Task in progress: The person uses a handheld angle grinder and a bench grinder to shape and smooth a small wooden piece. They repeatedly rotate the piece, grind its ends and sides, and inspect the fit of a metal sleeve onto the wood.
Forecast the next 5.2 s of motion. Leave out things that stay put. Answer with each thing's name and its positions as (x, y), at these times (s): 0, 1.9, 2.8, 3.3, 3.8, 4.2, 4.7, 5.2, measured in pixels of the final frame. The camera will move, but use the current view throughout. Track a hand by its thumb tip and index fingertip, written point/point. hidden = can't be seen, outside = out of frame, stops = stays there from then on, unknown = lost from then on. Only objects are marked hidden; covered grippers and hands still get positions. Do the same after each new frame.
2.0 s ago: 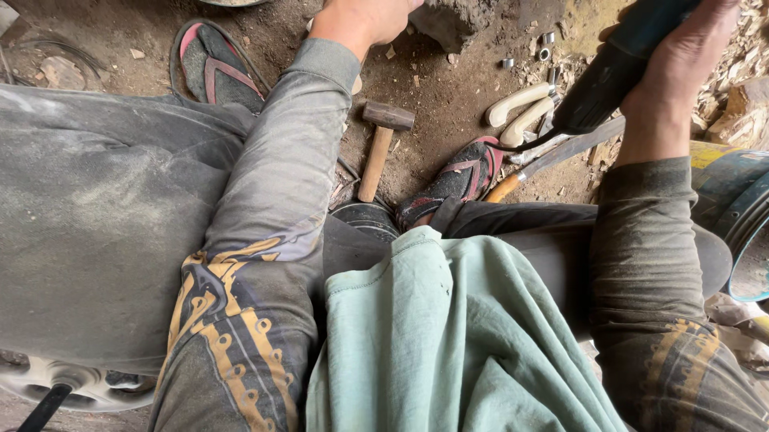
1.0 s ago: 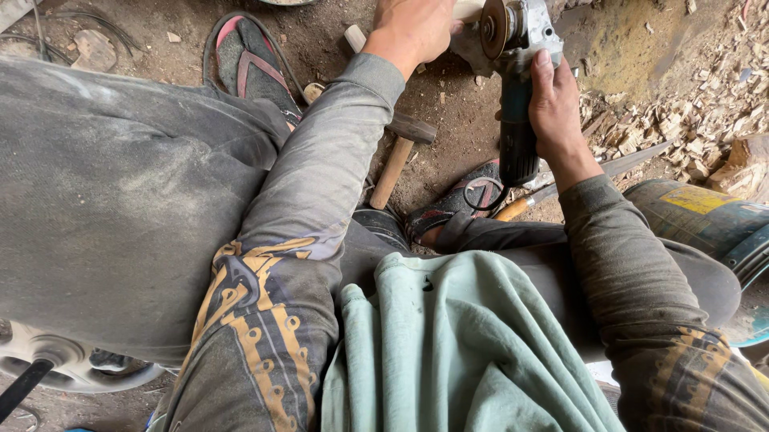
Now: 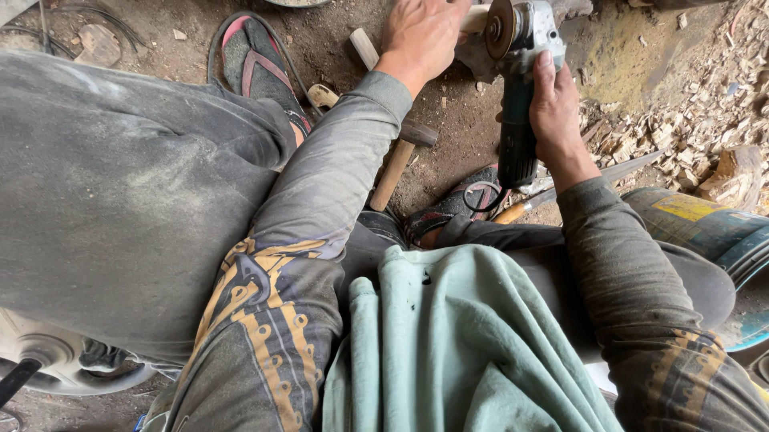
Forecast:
blue angle grinder: (520, 86) (512, 82) (538, 95) (539, 84) (521, 56) (546, 3) outside outside
curved wooden handle with grooved end: (469, 19) hidden (472, 3) (474, 1) (472, 5) (474, 8) outside (481, 63)
right hand: (547, 51)/(528, 61) (546, 45)/(529, 56) (549, 53)/(531, 56) (546, 52)/(531, 56) (547, 44)/(529, 52) (556, 15)/(535, 24) (647, 102)/(588, 84) (585, 111)/(559, 117)

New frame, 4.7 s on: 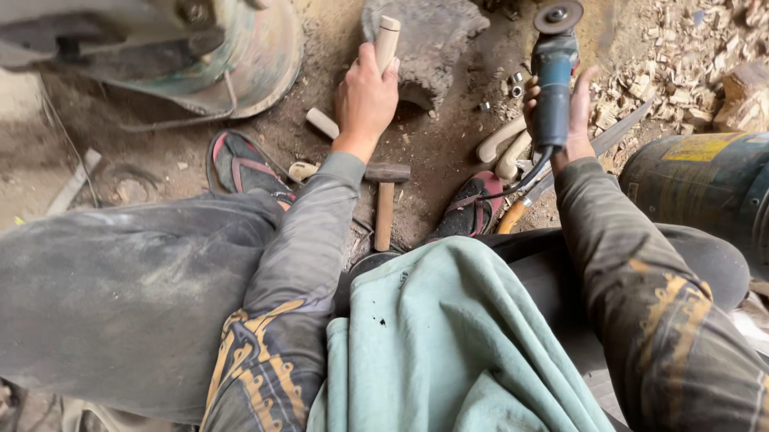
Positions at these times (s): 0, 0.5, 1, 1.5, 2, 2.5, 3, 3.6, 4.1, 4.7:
blue angle grinder: (554, 74) (569, 103) (567, 101) (595, 112) stops
curved wooden handle with grooved end: (382, 58) (392, 114) (411, 142) (416, 140) (452, 147) (454, 209) (452, 199) (471, 198) stops
small metal sleeve: (484, 106) (484, 106) (484, 106) (492, 120) (505, 147) (538, 212) (540, 194) (546, 192) (529, 183) (528, 178)
left hand: (396, 64)/(377, 53) (410, 121)/(383, 109) (425, 152)/(397, 137) (432, 150)/(403, 136) (483, 163)/(461, 150) (487, 233)/(465, 213) (480, 217)/(464, 199) (491, 212)/(484, 177) (502, 210)/(477, 183) (506, 214)/(476, 193)
right hand: (598, 66)/(536, 74) (550, 95)/(534, 108) (527, 111)/(550, 119) (466, 119)/(481, 109) (545, 52)/(546, 43) (508, 196)/(526, 168) (511, 201)/(516, 161) (522, 216)/(538, 161) (533, 197)/(538, 158) (535, 197)/(545, 158)

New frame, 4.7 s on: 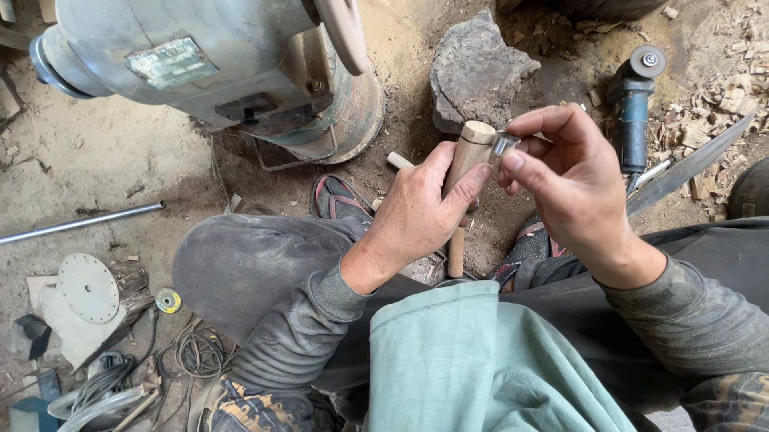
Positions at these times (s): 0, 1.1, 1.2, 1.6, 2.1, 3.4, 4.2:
curved wooden handle with grooved end: (465, 167) (276, 154) (277, 150) (345, 174) (413, 127) (398, 109) (398, 111)
small metal sleeve: (505, 145) (492, 86) (491, 81) (490, 88) (488, 98) stops
left hand: (486, 172)/(473, 167) (246, 121)/(254, 123) (253, 118)/(256, 120) (331, 126)/(340, 144) (427, 104)/(421, 97) (409, 88)/(426, 95) (407, 89)/(420, 98)
right hand: (513, 159)/(518, 129) (485, 90)/(500, 79) (486, 89)/(501, 78) (478, 81)/(498, 63) (419, 140)/(410, 106) (401, 116)/(403, 79) (400, 129)/(399, 100)

